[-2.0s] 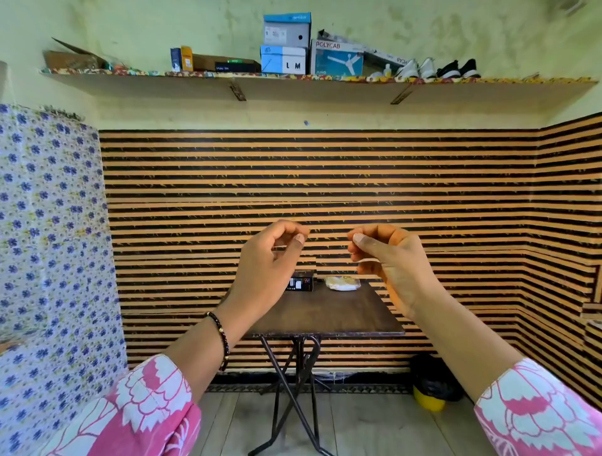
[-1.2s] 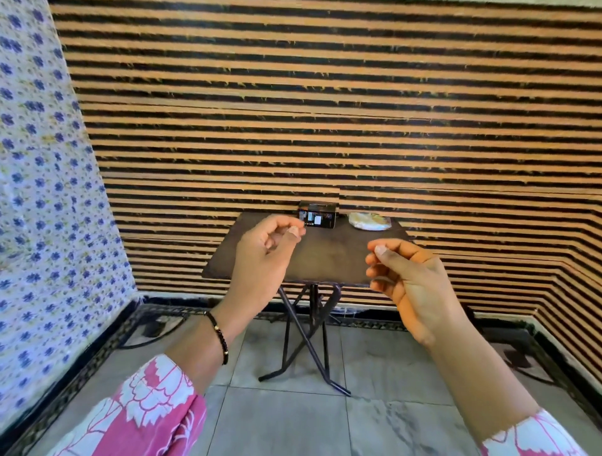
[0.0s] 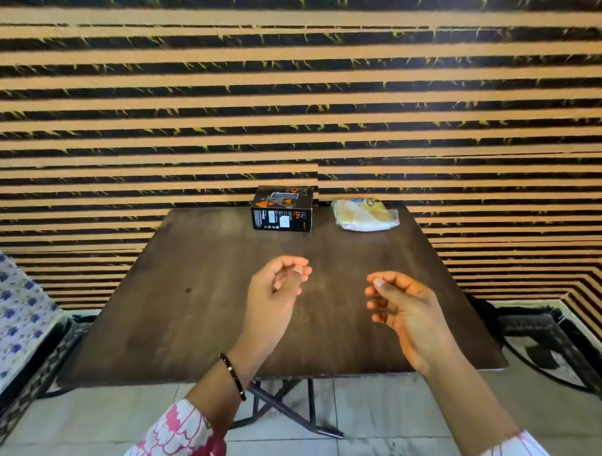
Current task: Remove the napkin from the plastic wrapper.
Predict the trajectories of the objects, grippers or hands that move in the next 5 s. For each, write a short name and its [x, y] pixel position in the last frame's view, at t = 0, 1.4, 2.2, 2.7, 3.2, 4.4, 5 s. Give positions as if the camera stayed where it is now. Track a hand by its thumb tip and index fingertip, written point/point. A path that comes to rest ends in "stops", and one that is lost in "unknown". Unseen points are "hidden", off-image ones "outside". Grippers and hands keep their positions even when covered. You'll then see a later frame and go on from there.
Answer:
clear and yellow plastic wrapper: [365, 214] [365, 214] [362, 233] [346, 278] [346, 282] [339, 248] [343, 262]
stack of white napkins with orange border: [365, 216] [365, 216] [361, 235] [345, 279] [346, 282] [338, 250] [340, 255]
left hand: [299, 270]/[309, 264] [347, 221]/[335, 217] [340, 239]/[331, 235] [309, 290]/[310, 285] [349, 294]/[344, 257] [337, 269]/[332, 243] [345, 279]/[347, 274]
right hand: [374, 282]/[366, 282] [402, 227]/[399, 224] [396, 244]/[395, 241] [394, 292]/[390, 286] [358, 275]/[360, 274] [361, 256]/[355, 251] [377, 308]/[366, 311]

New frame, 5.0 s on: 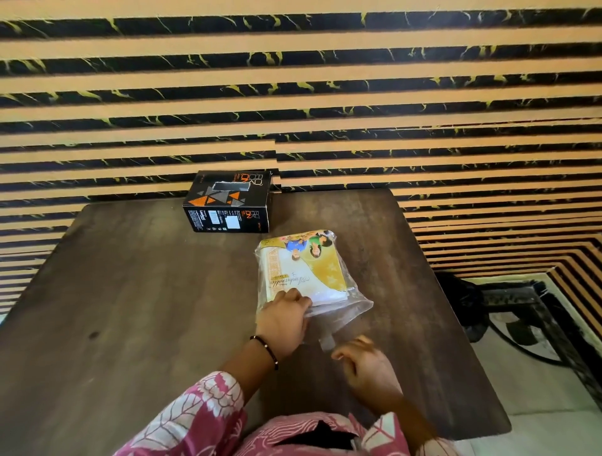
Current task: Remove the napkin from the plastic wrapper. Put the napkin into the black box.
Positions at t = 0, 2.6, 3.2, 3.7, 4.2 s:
clear and yellow plastic wrapper: [307, 280] [318, 325] [313, 320] [288, 313] [276, 314]
stack of white napkins with orange border: [303, 272] [315, 320] [345, 311] [393, 279] [393, 293]
left hand: [305, 314]/[309, 303] [250, 304]/[252, 294] [280, 345]/[293, 299] [261, 334]/[260, 314] [265, 353]/[265, 343]
right hand: [345, 355]/[332, 356] [348, 334]/[345, 309] [374, 316]/[369, 291] [412, 307]/[412, 289] [390, 323]/[388, 318]

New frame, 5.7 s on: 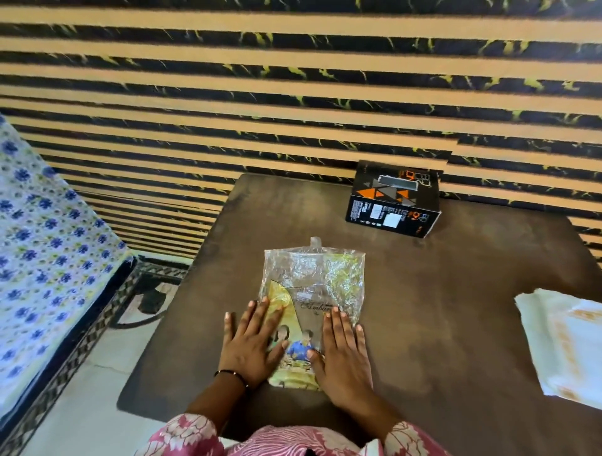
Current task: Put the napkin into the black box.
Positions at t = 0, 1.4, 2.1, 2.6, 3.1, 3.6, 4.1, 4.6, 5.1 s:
clear and yellow plastic wrapper: [311, 312] [262, 305] [247, 304] stops
black box with orange triangles: [394, 198] [394, 198] [399, 194] [405, 203] [429, 263] [432, 289] [433, 318] [409, 312] [406, 312]
left hand: [284, 339]/[278, 308] [318, 288]/[313, 269] [377, 200]/[359, 195] [377, 211]/[365, 208] [377, 278]/[375, 265] [371, 288]/[362, 277] [373, 284]/[368, 317] [453, 304]/[431, 267] [449, 301]/[427, 262]
right hand: [310, 357]/[330, 326] [412, 334]/[418, 297] [442, 220]/[450, 209] [446, 229]/[451, 214] [489, 307]/[485, 282] [506, 326]/[496, 311] [505, 339]/[492, 324] [473, 349]/[462, 319] [465, 288]/[461, 263]

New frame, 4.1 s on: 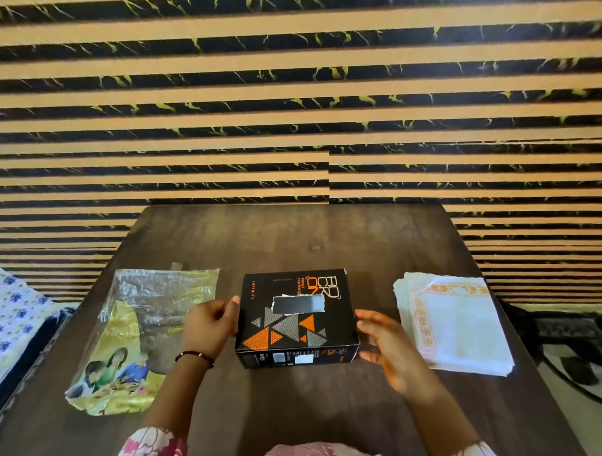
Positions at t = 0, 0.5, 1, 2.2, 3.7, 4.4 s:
black box with orange triangles: [296, 317] [276, 315] [276, 316] [278, 315] [275, 317] [276, 312]
left hand: [237, 294]/[232, 327] [307, 300]/[296, 270] [307, 298]/[291, 265] [308, 299]/[286, 264] [328, 358]/[308, 281] [327, 353]/[309, 279]
right hand: [358, 324]/[349, 312] [331, 339]/[325, 313] [324, 283]/[325, 261] [358, 326]/[373, 323] [311, 369]/[305, 360] [319, 279]/[315, 274]

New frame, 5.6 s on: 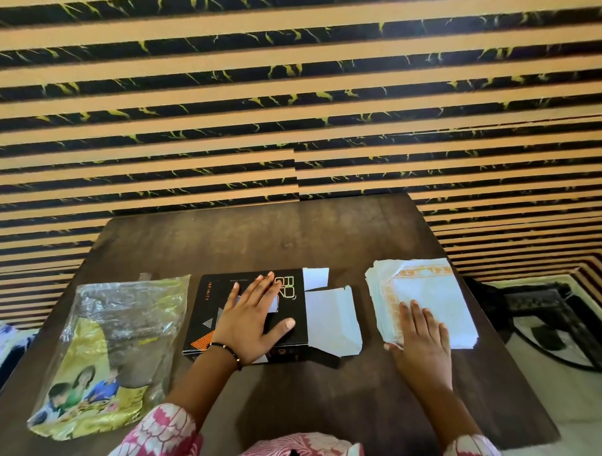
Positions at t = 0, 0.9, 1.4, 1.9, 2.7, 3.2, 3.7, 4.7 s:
stack of white napkins with orange border: [421, 303] [318, 237] [320, 274] [321, 306] [345, 306] [375, 303] [377, 294] [382, 297]
left hand: [291, 318]/[280, 275] [285, 259]/[343, 277] unknown
right hand: [384, 352]/[405, 310] [348, 269]/[359, 237] unknown

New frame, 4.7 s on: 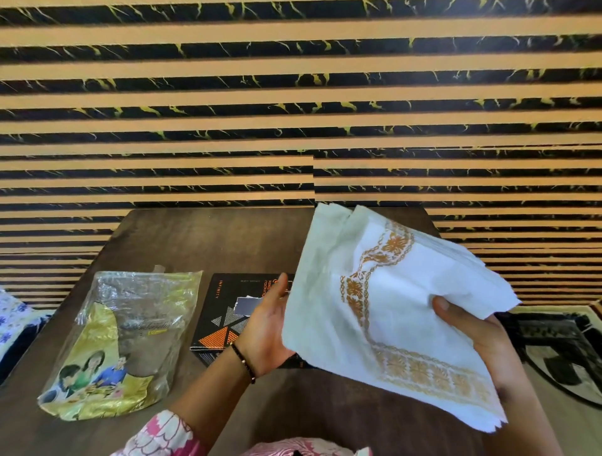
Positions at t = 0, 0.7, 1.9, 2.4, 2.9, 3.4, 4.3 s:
stack of white napkins with orange border: [395, 310] [386, 318] [378, 325] [376, 324] [360, 328] [355, 337] [351, 332]
left hand: [291, 276]/[326, 283] [330, 295]/[336, 288] [320, 342]/[329, 287] [310, 331]/[301, 290] [305, 344]/[297, 295] stops
right hand: [446, 326]/[418, 290] [408, 308]/[402, 287] [401, 341]/[391, 326] [443, 357]/[428, 344] [390, 334]/[383, 327] [372, 336]/[368, 318] [366, 296]/[358, 312]

